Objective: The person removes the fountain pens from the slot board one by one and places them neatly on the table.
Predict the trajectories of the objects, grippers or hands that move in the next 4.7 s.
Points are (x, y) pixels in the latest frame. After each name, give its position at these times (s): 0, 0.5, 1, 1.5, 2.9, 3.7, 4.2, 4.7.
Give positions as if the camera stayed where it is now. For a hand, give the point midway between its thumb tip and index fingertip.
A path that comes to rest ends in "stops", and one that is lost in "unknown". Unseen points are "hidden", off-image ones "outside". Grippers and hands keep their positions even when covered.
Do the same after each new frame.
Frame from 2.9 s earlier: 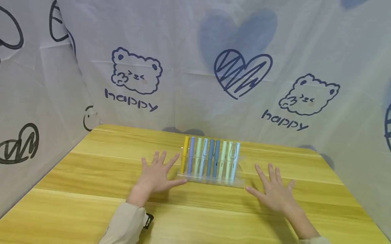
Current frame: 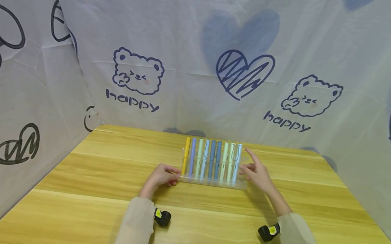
light blue fountain pen: (237, 163) (237, 161) (237, 162) (240, 162) (255, 162) (256, 170) (254, 174) (250, 177)
right hand: (239, 155) (235, 150) (236, 150) (240, 149) (250, 152) (249, 156) (246, 161) (244, 164)

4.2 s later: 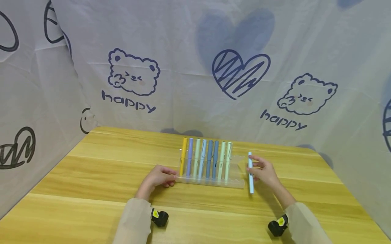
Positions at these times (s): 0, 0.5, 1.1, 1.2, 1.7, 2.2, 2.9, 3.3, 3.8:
light blue fountain pen: (251, 173) (247, 176) stops
right hand: (243, 161) (242, 164) stops

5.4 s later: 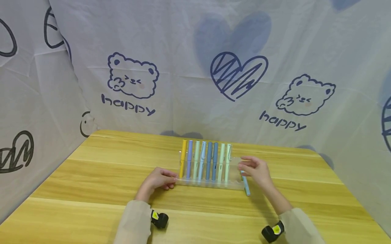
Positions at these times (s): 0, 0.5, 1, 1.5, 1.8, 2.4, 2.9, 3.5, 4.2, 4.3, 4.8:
pale green fountain pen: (227, 163) (227, 163) (227, 163) (227, 163) (227, 163) (227, 163) (230, 160) (235, 161) (245, 164) (246, 165) (254, 167)
right hand: (236, 160) (230, 158) (226, 158) (224, 159) (223, 159) (223, 158) (225, 154) (231, 154) (240, 156) (241, 157) (249, 158)

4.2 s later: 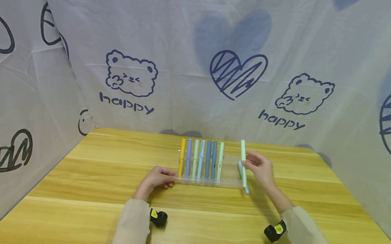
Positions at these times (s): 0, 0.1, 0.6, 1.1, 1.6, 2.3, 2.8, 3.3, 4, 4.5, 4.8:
pale green fountain pen: (244, 163) (245, 164) (253, 166) (253, 170) (252, 173) stops
right hand: (240, 155) (241, 156) (248, 157) (247, 161) (247, 165) (245, 167) (244, 168) (244, 168) (247, 167) (250, 163) (247, 160)

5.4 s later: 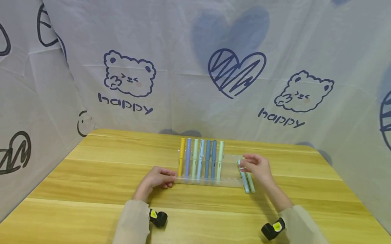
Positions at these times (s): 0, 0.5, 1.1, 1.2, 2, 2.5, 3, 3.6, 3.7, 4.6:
pale green fountain pen: (220, 161) (220, 161) (220, 161) (220, 161) (220, 160) (221, 160) (222, 159) (228, 156) (229, 156) (247, 158)
right hand: (238, 156) (229, 155) (221, 154) (221, 153) (218, 153) (218, 155) (219, 154) (225, 150) (227, 149) (243, 151)

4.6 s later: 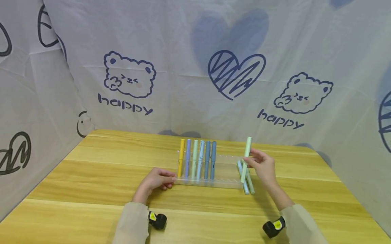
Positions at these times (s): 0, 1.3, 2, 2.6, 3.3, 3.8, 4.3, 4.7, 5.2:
pale green fountain pen: (246, 159) (256, 171) (255, 175) (253, 176) (253, 177) stops
right hand: (242, 152) (252, 162) (249, 167) (248, 167) (249, 167) (251, 165) (248, 161) (243, 159) (233, 156)

